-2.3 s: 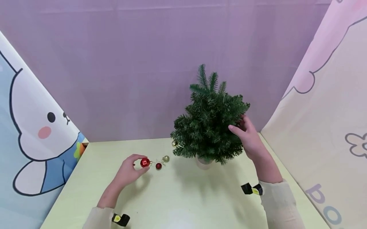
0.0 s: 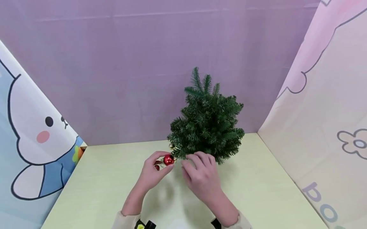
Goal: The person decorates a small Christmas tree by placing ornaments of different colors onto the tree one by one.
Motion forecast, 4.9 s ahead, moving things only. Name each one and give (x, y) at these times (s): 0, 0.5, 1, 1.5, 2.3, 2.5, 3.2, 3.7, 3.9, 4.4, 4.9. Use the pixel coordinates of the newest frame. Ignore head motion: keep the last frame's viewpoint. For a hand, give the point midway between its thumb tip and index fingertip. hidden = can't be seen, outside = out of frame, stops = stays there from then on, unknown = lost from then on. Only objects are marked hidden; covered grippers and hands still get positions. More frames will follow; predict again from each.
large shiny red ball ornament: (169, 160) (169, 161) (174, 167) (179, 173) (180, 166) (179, 164) (181, 157) (181, 156) (182, 159) (181, 167) (181, 167)
left hand: (171, 160) (172, 161) (177, 169) (179, 169) (176, 160) (176, 158) (178, 152) (179, 149) (179, 152) (178, 160) (177, 163)
right hand: (181, 164) (180, 162) (181, 165) (180, 165) (184, 159) (184, 157) (185, 154) (186, 154) (186, 154) (185, 160) (187, 159)

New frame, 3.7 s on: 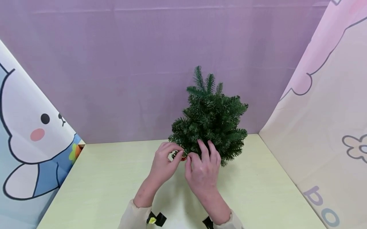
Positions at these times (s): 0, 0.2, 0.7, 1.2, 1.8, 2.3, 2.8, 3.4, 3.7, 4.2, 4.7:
large shiny red ball ornament: (183, 158) (184, 161) (183, 169) stops
left hand: (182, 151) (182, 154) (180, 162) (180, 166) (167, 175) (157, 180) (149, 180) (149, 178) (152, 180) (162, 183) (166, 185)
right hand: (190, 157) (189, 157) (188, 163) (190, 162) (207, 143) (222, 128) (230, 112) (233, 112) (234, 112) (237, 116) (238, 116)

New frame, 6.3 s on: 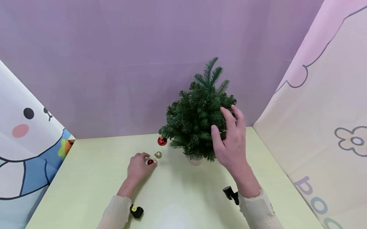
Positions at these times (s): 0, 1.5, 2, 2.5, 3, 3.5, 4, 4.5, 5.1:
small dark red ball ornament: (150, 162) (150, 160) (151, 161) (154, 159) (154, 158) (164, 161) (173, 155) (177, 155) (180, 157)
left hand: (152, 161) (150, 162) (152, 163) (153, 161) (154, 160) (165, 162) (174, 157) (178, 156) (179, 158)
right hand: (217, 117) (217, 117) (219, 115) (218, 115) (221, 119) (220, 125) (205, 143) (185, 151) (184, 149)

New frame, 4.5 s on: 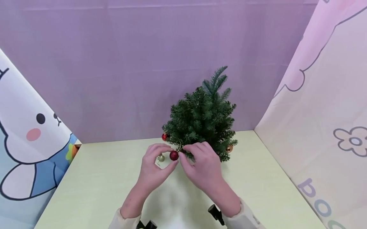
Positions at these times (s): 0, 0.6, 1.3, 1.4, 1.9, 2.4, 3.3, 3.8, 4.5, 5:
small dark red ball ornament: (174, 155) (176, 157) (173, 159) (176, 161) (183, 162) (186, 161) (185, 147) (186, 145) hidden hidden
left hand: (174, 156) (176, 159) (174, 160) (175, 161) (181, 153) (183, 154) (182, 136) stops
right hand: (180, 152) (180, 150) (180, 152) (180, 152) (181, 152) (182, 151) (188, 136) stops

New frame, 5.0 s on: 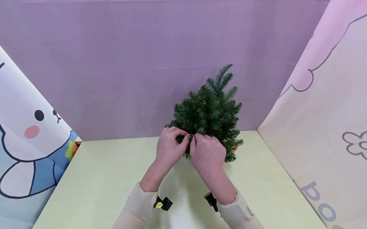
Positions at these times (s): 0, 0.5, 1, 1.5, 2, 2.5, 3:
left hand: (188, 136) (186, 141) (181, 145) (169, 153) (160, 162) (153, 165) (153, 169)
right hand: (194, 137) (193, 142) (191, 149) (209, 143) (235, 96) (236, 90) (232, 101)

